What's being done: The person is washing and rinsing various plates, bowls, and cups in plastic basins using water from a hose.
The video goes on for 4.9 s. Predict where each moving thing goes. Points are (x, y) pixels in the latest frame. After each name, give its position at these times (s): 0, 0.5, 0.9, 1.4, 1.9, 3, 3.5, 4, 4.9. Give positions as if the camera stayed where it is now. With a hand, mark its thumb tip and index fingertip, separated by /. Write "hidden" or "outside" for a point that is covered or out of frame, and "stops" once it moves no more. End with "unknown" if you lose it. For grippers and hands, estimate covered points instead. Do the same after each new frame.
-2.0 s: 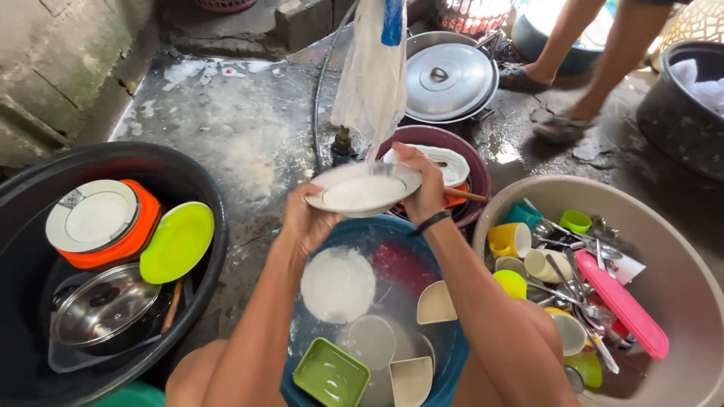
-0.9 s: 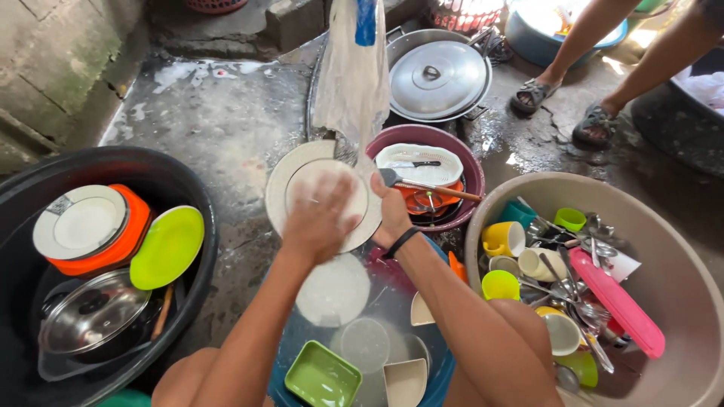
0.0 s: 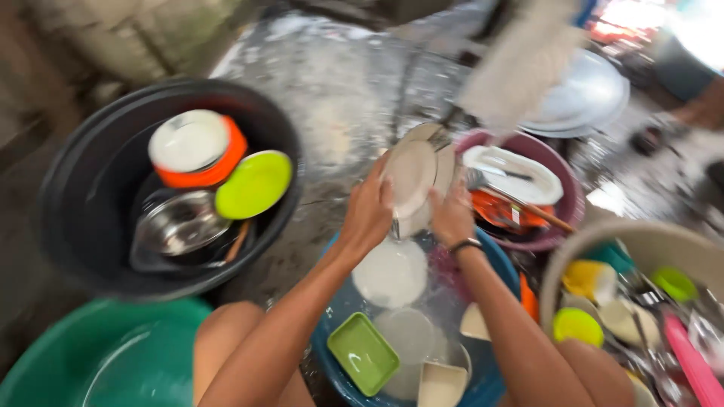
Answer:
white plate with patterned rim: (416, 181) (194, 133) (188, 147) (196, 139) stops
white plate with patterned rim: (390, 271) (390, 271) (390, 271) (401, 276) (447, 207) (450, 179) (453, 197) (450, 190) (469, 190)
left hand: (387, 177)/(388, 149) (180, 156)/(183, 156) (172, 166)/(178, 170) (229, 163)/(238, 170) (435, 214)/(436, 182) (478, 231)/(485, 196) (457, 166)/(461, 185) (413, 155)/(416, 164) (442, 145)/(453, 159)
right hand: (429, 187)/(456, 166) (419, 265)/(422, 257) (419, 270)/(430, 249) (424, 275)/(435, 256) (478, 202)/(480, 187) (518, 166)/(499, 169) (481, 164)/(482, 147) (497, 154)/(481, 167) (499, 147)/(502, 139)

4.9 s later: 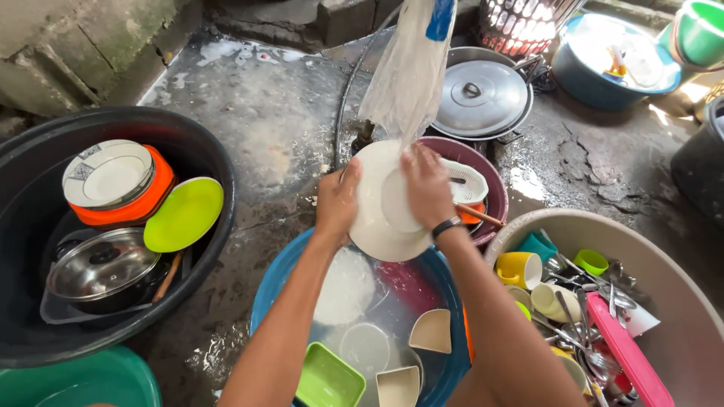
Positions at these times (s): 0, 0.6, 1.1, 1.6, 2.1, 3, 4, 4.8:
white plate with patterned rim: (391, 201) (380, 214) (381, 208) (356, 195) (364, 197) (375, 196) (349, 193) (366, 184)
left hand: (355, 161)/(370, 174) (365, 173)/(369, 193) (360, 175)/(367, 195) (300, 209)/(322, 199) (351, 170)/(350, 160) (347, 188)/(340, 179) (395, 204)/(386, 168) (344, 200)/(338, 163)
right hand: (408, 158)/(412, 151) (386, 172)/(386, 158) (384, 173)/(391, 155) (391, 162)/(403, 153) (375, 206)/(374, 198) (425, 168)/(413, 175) (413, 171)/(390, 178) (422, 170)/(407, 168)

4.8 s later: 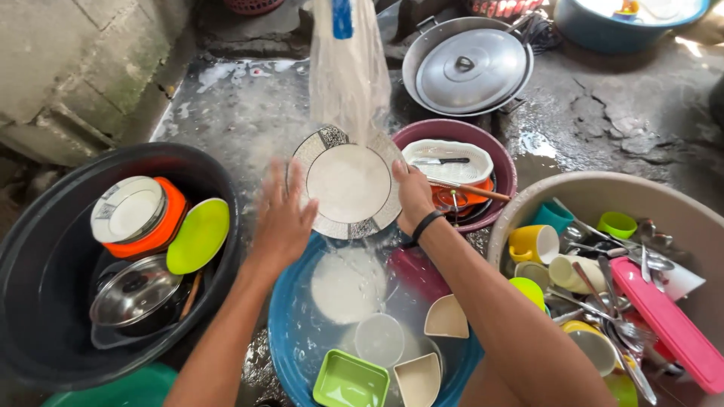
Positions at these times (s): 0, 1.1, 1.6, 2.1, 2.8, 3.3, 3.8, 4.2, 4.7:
white plate with patterned rim: (348, 182) (335, 197) (118, 218) (124, 212) (119, 206) stops
white plate with patterned rim: (347, 285) (347, 285) (347, 285) (347, 285) (326, 274) (321, 211) (319, 191) (343, 189) (318, 181)
left hand: (316, 206)/(304, 170) (300, 212)/(302, 205) (111, 244)/(97, 248) (116, 233)/(114, 246) (154, 173)/(118, 179) (347, 205)/(323, 165) (347, 200)/(338, 159) (349, 193)/(332, 149) (338, 187)/(322, 143)
right hand: (394, 161)/(381, 161) (350, 176)/(353, 172) (352, 264)/(358, 260) (361, 278)/(367, 247) (358, 258)/(356, 246) (361, 198)/(365, 183) (372, 174)/(361, 173) (393, 168)/(379, 174) (365, 167)/(356, 172)

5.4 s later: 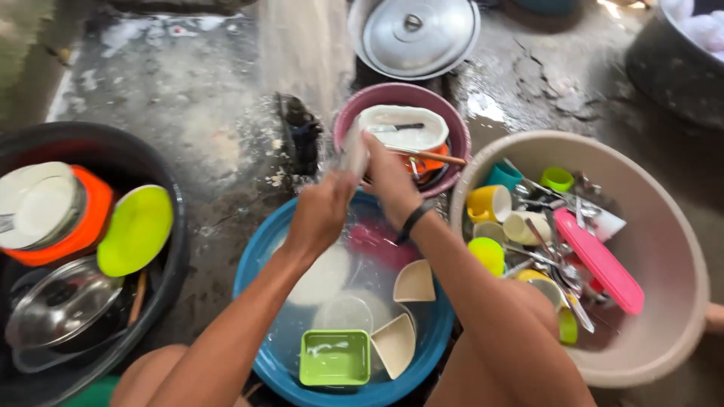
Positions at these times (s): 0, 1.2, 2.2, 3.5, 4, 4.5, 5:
white plate with patterned rim: (353, 158) (338, 159) (328, 176) (339, 169) (347, 177) (353, 164) (320, 168)
left hand: (345, 183)/(345, 181) (334, 155)/(307, 114) (286, 139)/(300, 165) (305, 131)/(312, 134) (298, 132)/(314, 165) (306, 166)/(318, 166) (332, 172)/(290, 128)
right hand: (362, 143)/(355, 143) (378, 113)/(363, 130) (328, 145)/(331, 122) (368, 121)/(359, 134) (342, 140)/(352, 115) (403, 129)/(395, 126) (370, 133)/(343, 139)

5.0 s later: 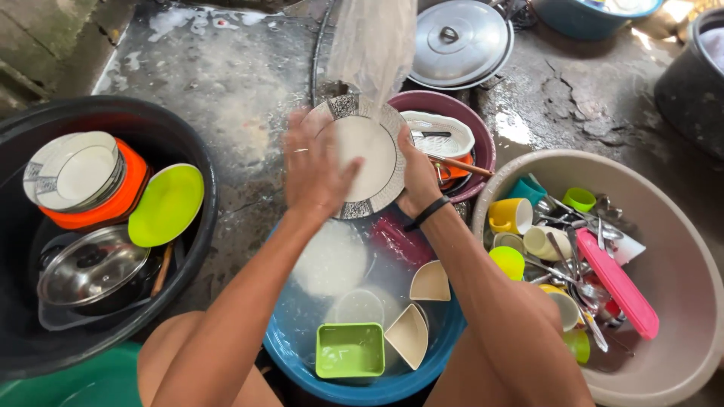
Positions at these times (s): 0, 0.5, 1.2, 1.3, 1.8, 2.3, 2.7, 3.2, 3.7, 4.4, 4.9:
white plate with patterned rim: (352, 156) (337, 157) (343, 161) (341, 163) (353, 160) (349, 149) (139, 145) (69, 174) (62, 168) (74, 165) (74, 165)
white plate with patterned rim: (329, 259) (329, 259) (329, 259) (329, 259) (329, 259) (329, 259) (329, 259) (329, 259) (329, 259) (355, 183) (349, 172)
left hand: (362, 162)/(327, 115) (376, 183)/(370, 140) (361, 165)/(356, 123) (373, 180)/(363, 133) (329, 138)/(309, 108) (334, 121)/(336, 105) (101, 131)/(98, 124) (67, 209)/(53, 214) (70, 185)/(75, 204) (341, 170)/(325, 143) (378, 176)/(362, 128)
right hand: (405, 127)/(376, 131) (401, 138)/(370, 134) (402, 140)/(371, 136) (402, 141)/(371, 138) (399, 144)/(381, 147) (363, 144)/(366, 146) (357, 217)/(353, 220) (351, 254)/(359, 229) (363, 240)/(363, 227) (382, 185)/(383, 167) (397, 165)/(383, 163)

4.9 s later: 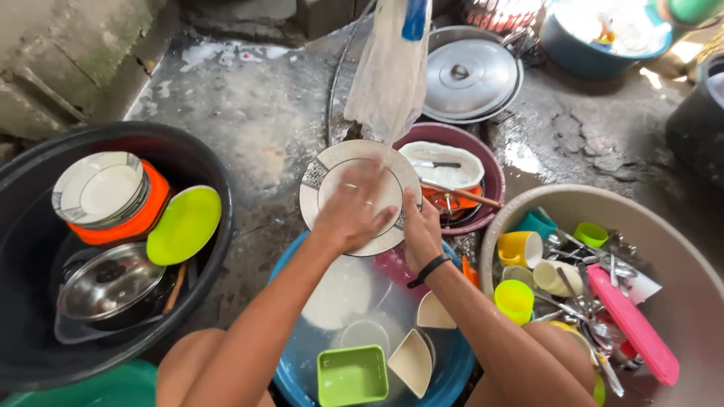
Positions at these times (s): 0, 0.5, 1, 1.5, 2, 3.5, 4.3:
white plate with patterned rim: (360, 197) (358, 199) (355, 188) (371, 184) (381, 174) (369, 180) (348, 203)
left hand: (389, 202)/(374, 154) (379, 202)/(368, 157) (369, 215)/(376, 175) (347, 184)/(319, 154) (356, 185)/(355, 160) (339, 152)/(347, 175) (339, 152)/(345, 150)
right hand: (408, 191)/(394, 189) (411, 193)/(392, 192) (412, 187)/(395, 184) (426, 181)/(409, 182) (356, 199)/(367, 168) (401, 165)/(400, 149) (371, 178)/(369, 173)

